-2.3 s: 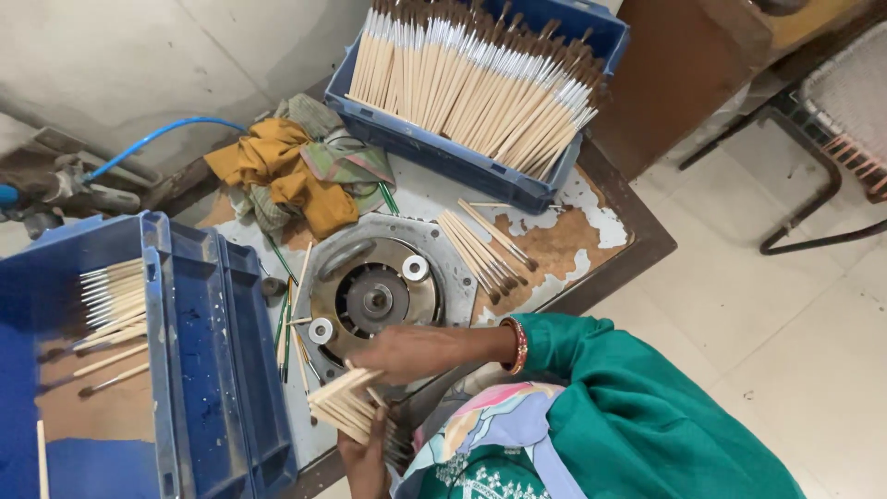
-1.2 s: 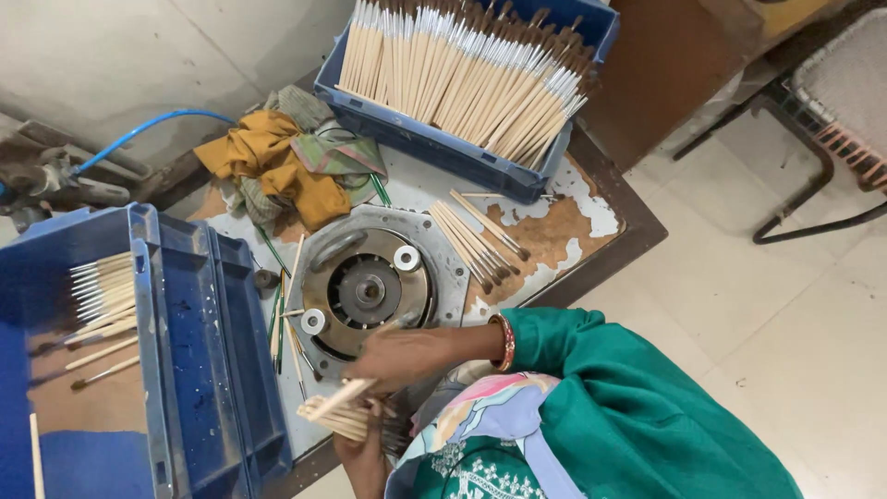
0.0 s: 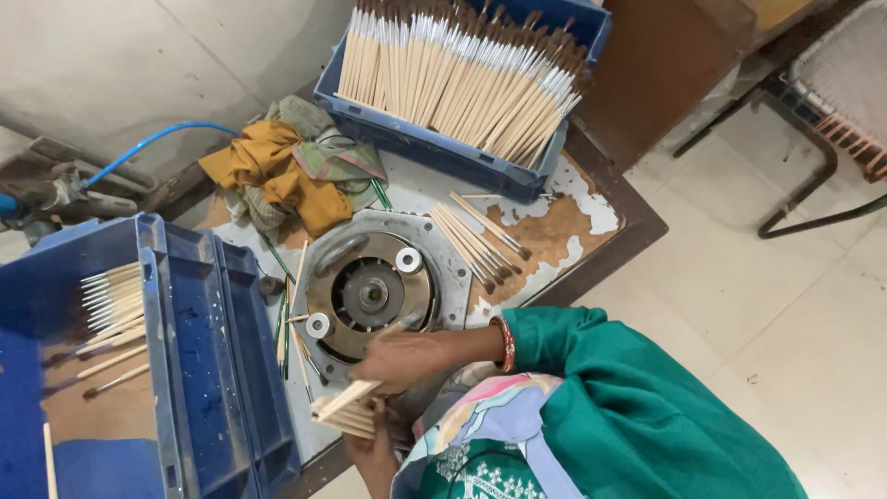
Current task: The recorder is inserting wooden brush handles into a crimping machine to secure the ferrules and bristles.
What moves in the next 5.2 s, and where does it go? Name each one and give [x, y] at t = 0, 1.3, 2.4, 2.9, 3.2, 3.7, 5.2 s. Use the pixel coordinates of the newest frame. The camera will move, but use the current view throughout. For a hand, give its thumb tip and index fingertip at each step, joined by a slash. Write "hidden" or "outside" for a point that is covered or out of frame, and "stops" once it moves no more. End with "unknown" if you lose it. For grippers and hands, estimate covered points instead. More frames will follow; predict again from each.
bundle of wooden-handled paintbrushes: [358, 423] [363, 426] [360, 422] [372, 411] [366, 409] stops
small bunch of wooden-handled paintbrushes: [364, 387] [373, 391] [361, 356] [379, 306] [382, 303] [375, 387] [377, 305]
left hand: [382, 411]/[374, 401] [383, 412]/[376, 402] [383, 409]/[380, 400] [384, 400]/[386, 396] [372, 396]/[371, 390] [387, 406]/[389, 399] [365, 403]/[367, 391]
right hand: [366, 380]/[353, 363] [373, 382]/[363, 367] [370, 352]/[361, 337] [371, 303]/[362, 295] [378, 299]/[371, 292] [380, 377]/[366, 362] [378, 304]/[373, 295]

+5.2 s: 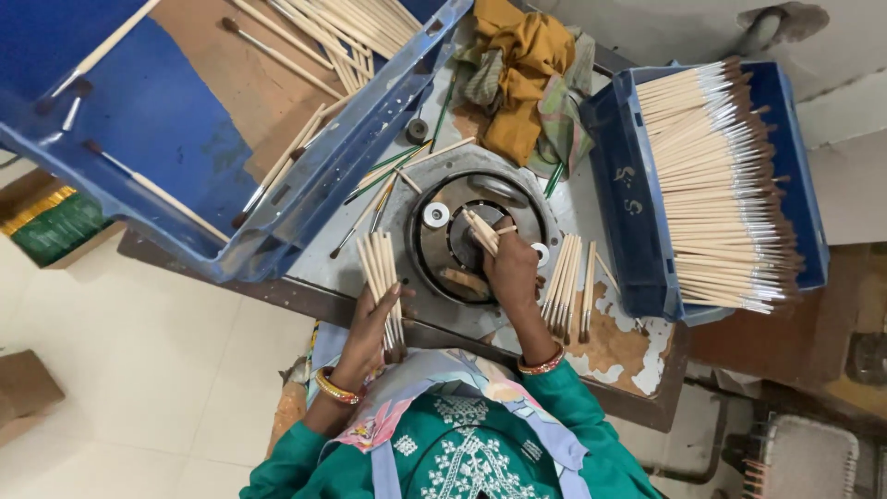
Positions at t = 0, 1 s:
small bunch of wooden-handled paintbrushes: [488, 238] [543, 258]
right hand: [488, 238]/[496, 230] [508, 261]/[514, 248]

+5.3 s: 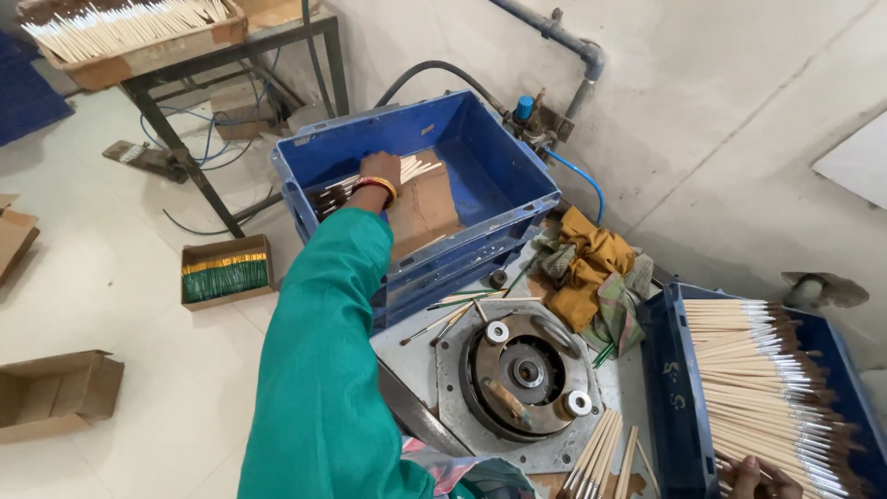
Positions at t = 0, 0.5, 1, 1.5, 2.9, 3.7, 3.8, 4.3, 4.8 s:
large bundle of wooden-handled paintbrushes: [381, 180] [399, 212] [370, 173] [468, 428] [417, 424] [428, 408] [424, 409] [409, 413] [434, 413]
small bunch of wooden-handled paintbrushes: hidden hidden hidden hidden [543, 381] [549, 398] [546, 378] [529, 380] [498, 398]
left hand: [393, 173]/[392, 167] [422, 214]/[416, 188] [376, 141]/[375, 144] [493, 424]/[503, 408] [435, 398]/[437, 395] [455, 405]/[454, 386] [443, 394]/[442, 390] [429, 398]/[428, 390] [450, 415]/[454, 392]
right hand: [752, 461]/[762, 468] [743, 468]/[750, 473] [738, 463]/[744, 468] [532, 332]/[534, 323] [534, 375]/[538, 379] [532, 394]/[535, 390] [543, 385]/[546, 374] [526, 384]/[539, 371] [494, 407]/[500, 397]

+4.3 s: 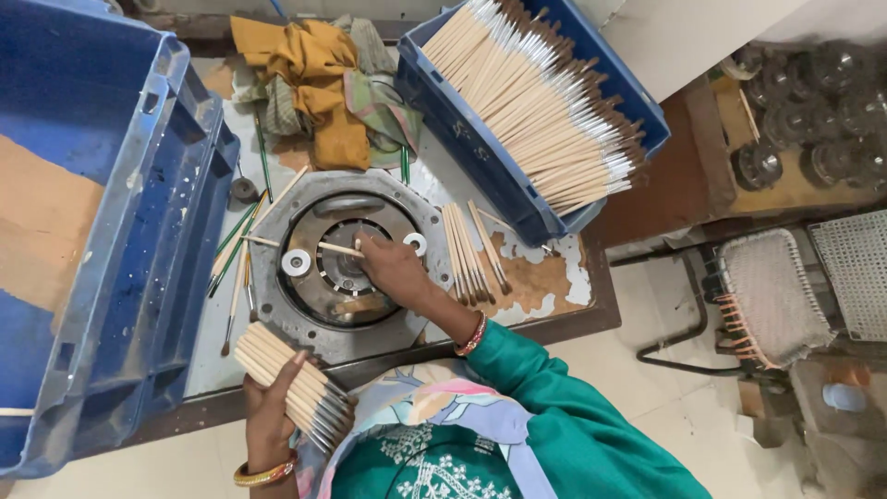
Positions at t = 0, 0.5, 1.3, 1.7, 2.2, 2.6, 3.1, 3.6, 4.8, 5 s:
small bunch of wooden-handled paintbrushes: [358, 254] [342, 316] [361, 254] [366, 282] [353, 251] [353, 271] [359, 253] [360, 260] [358, 254] [329, 325]
left hand: [295, 356]/[288, 347] [322, 360]/[306, 338] [302, 366]/[291, 353] [318, 353]/[299, 332] [293, 350]/[293, 342] [319, 362]/[307, 347] [302, 346]/[302, 338] [307, 361]/[303, 352] [309, 355]/[304, 343] [325, 355]/[304, 330]
right hand: [359, 259]/[358, 236] [346, 327]/[343, 313] [364, 254]/[359, 242] [368, 312]/[355, 295] [363, 258]/[357, 232] [341, 289]/[344, 272] [367, 252]/[356, 234] [366, 264]/[362, 247] [363, 259]/[361, 246] [339, 320]/[339, 306]

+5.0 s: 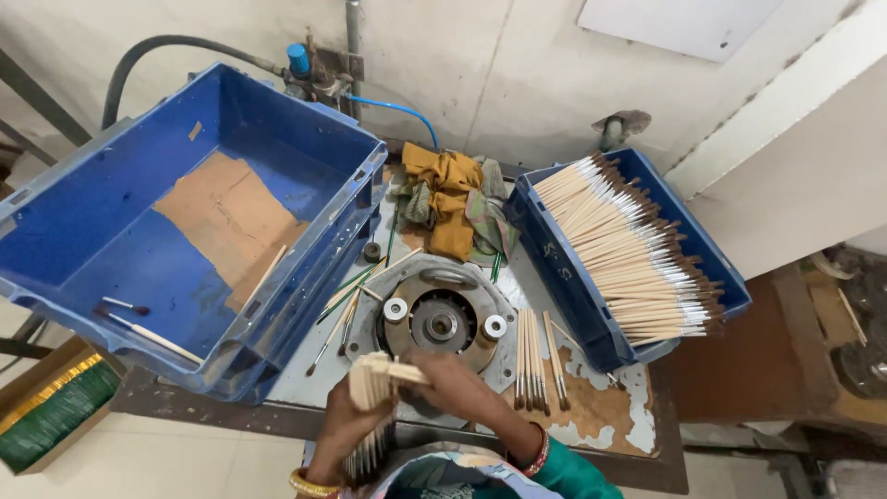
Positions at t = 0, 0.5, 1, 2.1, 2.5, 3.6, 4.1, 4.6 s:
small bunch of wooden-handled paintbrushes: [409, 373] [444, 321] [448, 318] [442, 324] [447, 343] [424, 358] [444, 321] [432, 340]
left hand: [394, 401]/[383, 375] [380, 392]/[375, 386] [383, 397]/[377, 385] [376, 394]/[373, 386] [395, 397]/[387, 377] [397, 400]/[390, 380] [378, 390]/[376, 386] [387, 402]/[378, 385]
right hand: [418, 371]/[421, 360] [451, 328]/[450, 307] [446, 329]/[445, 318] [446, 328]/[451, 315] [434, 358]/[434, 341] [416, 374]/[420, 359] [448, 329]/[451, 313] [424, 346]/[430, 327]

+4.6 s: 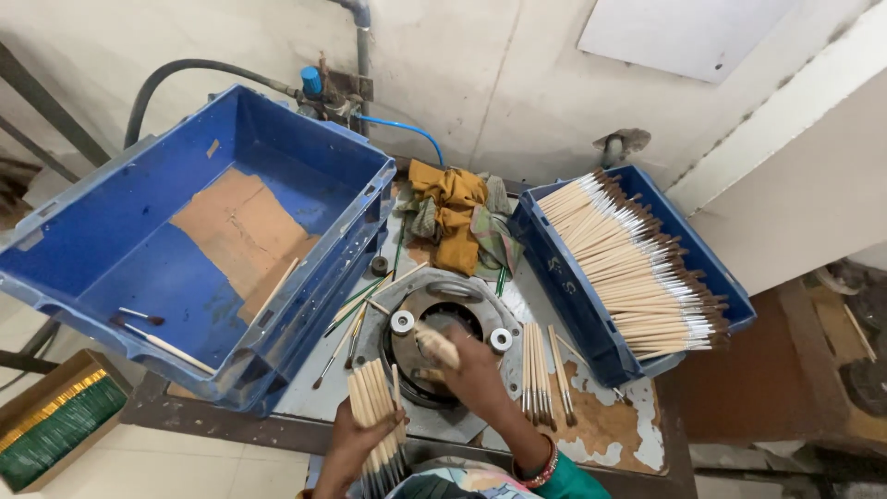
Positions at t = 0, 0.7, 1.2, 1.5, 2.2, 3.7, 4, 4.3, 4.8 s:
large bundle of wooden-handled paintbrushes: [377, 423] [371, 414] [375, 423] [370, 412] [370, 417] [386, 414] [375, 401] [380, 408] [383, 414]
small bunch of wooden-handled paintbrushes: [442, 348] [452, 334] [442, 355] [473, 323] [454, 338] [429, 378] [459, 335] [455, 333] [429, 366]
left hand: [397, 410]/[388, 393] [378, 389]/[380, 390] [396, 414]/[389, 399] [391, 395]/[387, 388] [387, 405]/[385, 399] [406, 416]/[402, 394] [391, 385]/[385, 380] [389, 393]/[389, 388] [403, 409]/[398, 389]
right hand: [434, 354]/[440, 334] [453, 339]/[456, 319] [433, 358]/[440, 338] [468, 341]/[468, 323] [456, 343]/[459, 328] [421, 398]/[423, 378] [464, 340]/[461, 310] [452, 337]/[455, 317] [428, 372]/[434, 356]

